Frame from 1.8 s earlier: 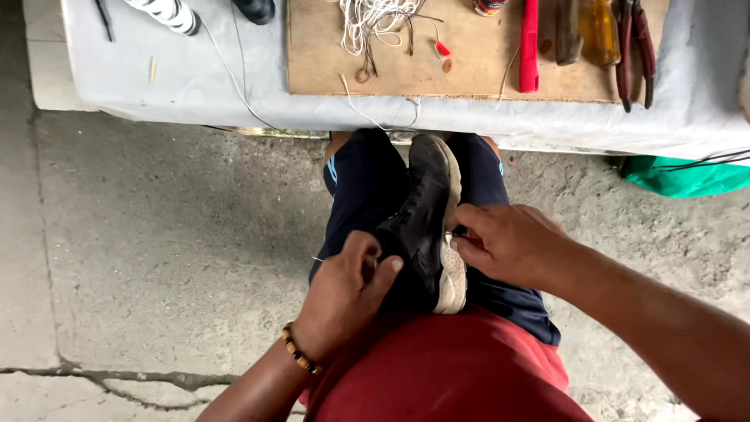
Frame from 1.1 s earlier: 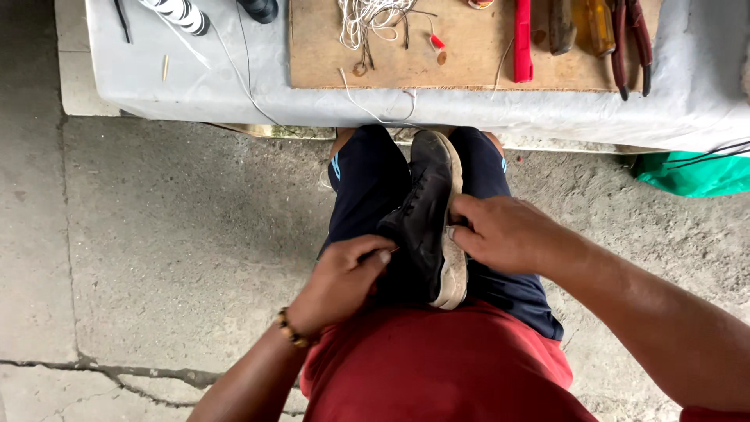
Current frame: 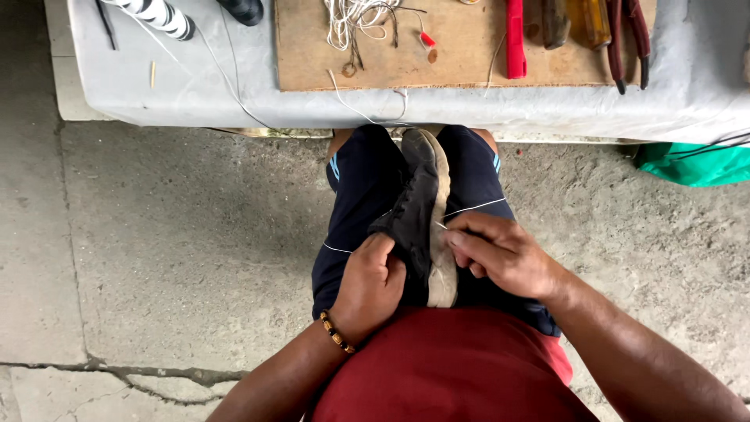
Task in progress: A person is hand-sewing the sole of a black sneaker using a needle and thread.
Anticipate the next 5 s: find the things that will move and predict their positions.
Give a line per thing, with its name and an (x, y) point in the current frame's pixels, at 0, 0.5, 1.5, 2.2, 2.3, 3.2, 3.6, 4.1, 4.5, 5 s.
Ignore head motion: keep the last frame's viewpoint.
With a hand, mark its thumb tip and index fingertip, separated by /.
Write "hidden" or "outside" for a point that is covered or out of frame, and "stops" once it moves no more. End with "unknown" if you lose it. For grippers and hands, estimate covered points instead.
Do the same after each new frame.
black sneaker with beige sole: (418, 218) (420, 212) (435, 287) stops
black-handled stitching awl: (450, 231) (489, 237) (457, 215) (463, 222) (464, 223) (537, 286) (487, 213) (598, 233) (585, 211) (475, 281)
white sewing thread: (473, 207) (471, 208) (449, 211) (455, 218) (456, 219) (509, 199) (531, 185) (535, 242) (552, 195) (562, 200)
left hand: (394, 255)/(405, 243) (393, 256)/(404, 247) (347, 234)/(351, 207) (364, 239)/(369, 208) (365, 240)/(369, 208) (468, 177)/(466, 181) (502, 184)/(511, 172) (462, 217)/(464, 217) (480, 199)/(479, 195) (551, 192)/(555, 195)
right hand: (458, 233)/(447, 243) (495, 250)/(484, 245) (462, 216)/(458, 204) (471, 224)/(468, 212) (469, 225)/(467, 214) (518, 310)/(509, 288) (454, 219)/(463, 220) (562, 245)/(550, 231) (543, 214)/(544, 177) (466, 285)/(464, 273)

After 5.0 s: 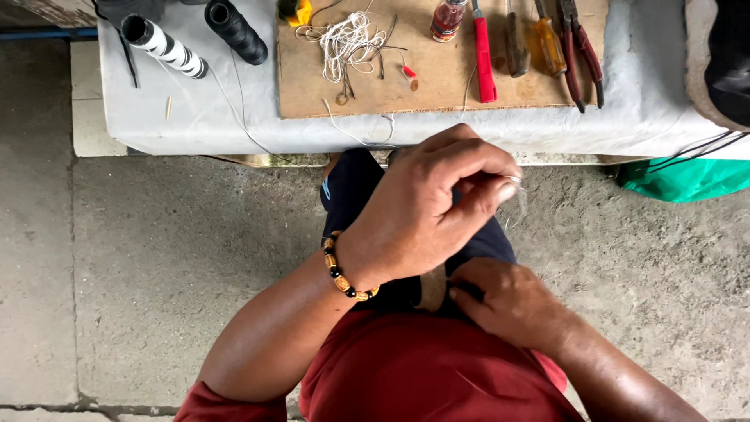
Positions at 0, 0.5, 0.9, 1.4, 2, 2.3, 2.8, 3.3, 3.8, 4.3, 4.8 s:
black sneaker with beige sole: (424, 287) (424, 287) (424, 287) (424, 287) (404, 229) stops
black-handled stitching awl: (464, 287) (465, 284) (454, 230) (453, 231) (442, 239) (441, 239) (496, 223) (451, 248) (449, 248) (448, 246) (421, 243)
white sewing thread: (518, 190) (516, 213) (436, 225) (435, 228) (355, 245) (330, 239) (456, 228) (462, 222) stops
left hand: (509, 183)/(511, 185) (446, 181)/(457, 143) (355, 249)/(351, 233) (376, 268)/(374, 262) (350, 249)/(328, 254) (300, 241)/(286, 260) (392, 270)/(384, 248) (410, 270)/(406, 278) (407, 267)/(399, 281) (411, 268)/(407, 277) (409, 269)/(407, 280)
right hand: (456, 290)/(454, 280) (453, 283)/(454, 275) (444, 235)/(447, 230) (429, 241)/(444, 220) (414, 254)/(444, 244) (417, 253)/(445, 245) (485, 219)/(479, 210) (451, 259)/(435, 238) (446, 252)/(429, 233) (449, 248)/(435, 237) (436, 252)/(439, 252)

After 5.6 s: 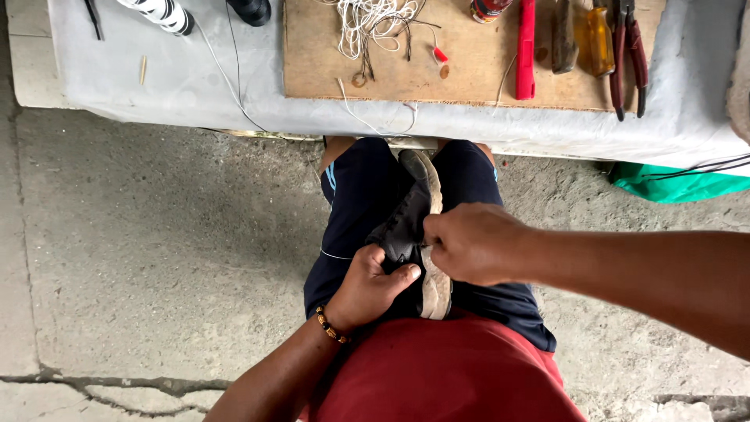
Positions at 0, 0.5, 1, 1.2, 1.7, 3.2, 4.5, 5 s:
black sneaker with beige sole: (411, 231) (427, 231) (449, 249) (451, 247) stops
black-handled stitching awl: (423, 244) (455, 243) (463, 245) (463, 243) (463, 244) (467, 245) (490, 270) (489, 260)
white sewing thread: (334, 256) (326, 251) (368, 271) (391, 279) (397, 284) (484, 228) stops
left hand: (405, 268)/(407, 270) (394, 272)/(372, 260) (359, 296)/(363, 280) (370, 302)/(377, 290) (371, 302)/(381, 304) (440, 289)/(409, 251) (442, 289)/(400, 255) (443, 290)/(404, 260)
right hand: (432, 248)/(434, 247) (455, 253)/(449, 239) (459, 251)/(456, 236) (460, 248)/(455, 236) (458, 247)/(456, 238) (477, 252)/(467, 254) (488, 274)/(477, 255) (483, 265)/(473, 248)

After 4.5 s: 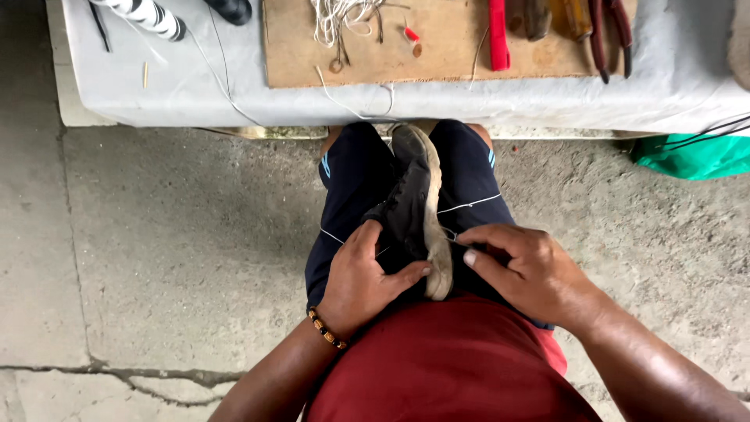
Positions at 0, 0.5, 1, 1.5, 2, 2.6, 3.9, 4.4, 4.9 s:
black-handled stitching awl: (473, 245) (475, 236) (472, 227) (458, 229) (449, 218) (465, 222) (469, 212) (551, 182) (538, 181)
white sewing thread: (466, 206) (466, 205) (463, 205) (337, 218) (441, 213) (444, 221) (448, 198) (503, 178) (463, 188)
left hand: (427, 266)/(388, 236) (428, 266)/(392, 240) (427, 263)/(395, 246) (298, 210)/(295, 232) (344, 232)/(342, 203) (374, 233)/(376, 205) (426, 149)/(428, 151) (452, 201)/(452, 203) (413, 153)/(415, 132)
right hand: (471, 249)/(461, 231) (467, 241)/(459, 225) (445, 244)/(460, 220) (428, 251)/(445, 219) (455, 218)/(450, 208) (461, 227)/(452, 219) (444, 223)/(446, 206) (515, 185)/(506, 164) (522, 176)/(502, 173)

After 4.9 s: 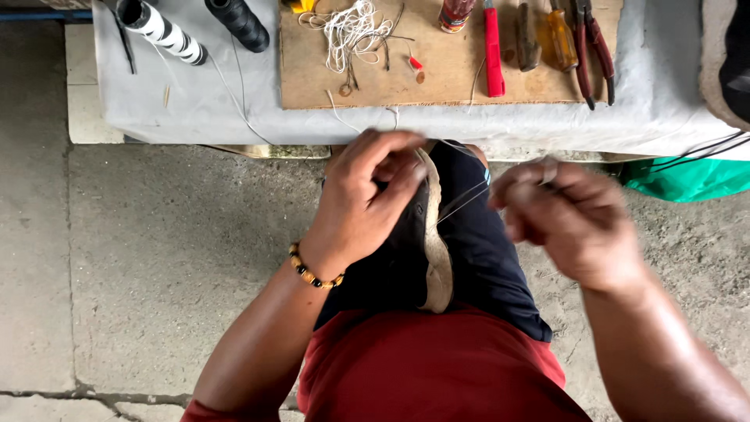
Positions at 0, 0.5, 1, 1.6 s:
black-handled stitching awl: (533, 193) (470, 225) (482, 238) (450, 241)
white sewing thread: (465, 199) (453, 219) (473, 220) (368, 249)
left hand: (420, 165)/(422, 147) (353, 246)/(348, 246) (384, 270)/(391, 255) (355, 256)/(330, 269)
right hand: (519, 190)/(500, 187) (460, 226)/(451, 209) (458, 240)/(461, 232) (424, 252)/(456, 248)

